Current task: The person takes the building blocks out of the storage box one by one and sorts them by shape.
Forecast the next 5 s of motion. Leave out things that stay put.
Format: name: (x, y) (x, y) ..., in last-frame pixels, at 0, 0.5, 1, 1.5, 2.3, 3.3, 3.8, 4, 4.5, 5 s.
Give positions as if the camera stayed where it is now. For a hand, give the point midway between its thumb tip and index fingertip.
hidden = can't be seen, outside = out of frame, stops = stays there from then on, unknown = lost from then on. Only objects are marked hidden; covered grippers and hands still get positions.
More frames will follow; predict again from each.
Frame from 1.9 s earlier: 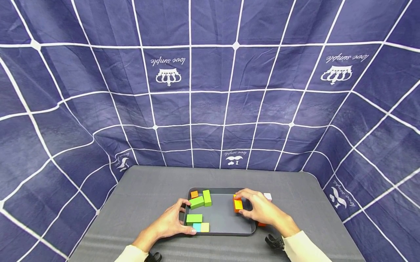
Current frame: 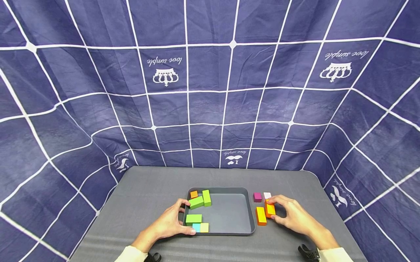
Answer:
right hand: (268, 213) (271, 219) (271, 220) (268, 216) (245, 214) (207, 223) (202, 232) (202, 233) (201, 233) (204, 230)

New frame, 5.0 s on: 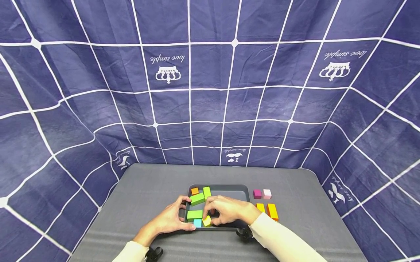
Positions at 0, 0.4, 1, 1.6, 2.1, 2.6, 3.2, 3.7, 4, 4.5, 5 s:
yellow cube: (207, 221) (207, 220) (209, 218) (212, 215) (217, 209) (229, 204) (246, 198) (257, 194) (262, 192) (269, 191) (275, 191)
right hand: (205, 225) (204, 226) (208, 222) (209, 219) (214, 212) (227, 207) (244, 201) (256, 196) (261, 194) (269, 193) (275, 194)

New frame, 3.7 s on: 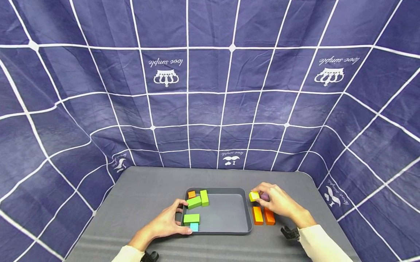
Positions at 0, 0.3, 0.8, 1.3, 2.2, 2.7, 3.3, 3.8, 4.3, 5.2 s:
yellow cube: (254, 196) (259, 194) (266, 193) (272, 194) (274, 196) stops
left hand: (186, 221) (186, 221) (186, 221) (186, 221) (186, 221) (186, 220) (187, 216) (188, 213) stops
right hand: (253, 199) (258, 197) (266, 196) (272, 197) (274, 199) (273, 197) (261, 193) (240, 197) (220, 198) (201, 204)

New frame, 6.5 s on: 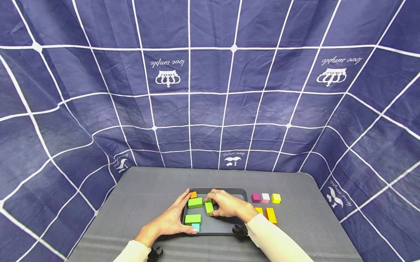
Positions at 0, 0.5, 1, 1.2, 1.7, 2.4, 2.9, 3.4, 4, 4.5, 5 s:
green rectangular block: (209, 207) (212, 208) (215, 208) (217, 207) (224, 208) (236, 209) (246, 206) (255, 204) (265, 206) (272, 209) (278, 209)
right hand: (204, 212) (206, 211) (210, 211) (213, 211) (220, 211) (233, 211) (242, 207) (251, 206) (262, 208) (269, 212) (275, 213)

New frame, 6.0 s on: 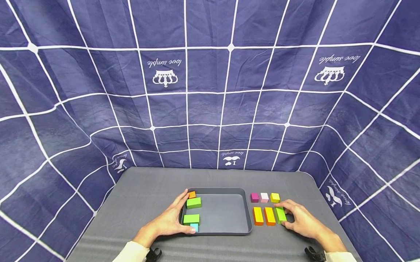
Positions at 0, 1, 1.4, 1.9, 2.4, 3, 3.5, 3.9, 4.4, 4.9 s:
green rectangular block: (194, 203) (194, 203) (194, 203) (194, 203) (194, 203) (195, 205) (197, 209) (200, 210) (206, 209) (208, 210)
right hand: (277, 218) (271, 211) (250, 207) (215, 207) (195, 210) (191, 211) (192, 213) (195, 214) (200, 214) (202, 215)

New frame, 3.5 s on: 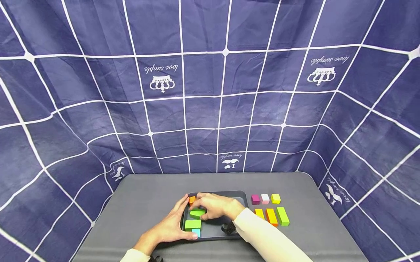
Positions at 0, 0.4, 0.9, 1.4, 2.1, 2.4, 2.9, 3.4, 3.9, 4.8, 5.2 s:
green rectangular block: (198, 213) (201, 214) (206, 213) (208, 214) (215, 212) (221, 209) (236, 206) (255, 204) (272, 203) (293, 210) (293, 214)
right hand: (193, 218) (196, 219) (201, 218) (203, 220) (210, 215) (215, 212) (231, 210) (251, 207) (269, 206) (290, 214) (291, 218)

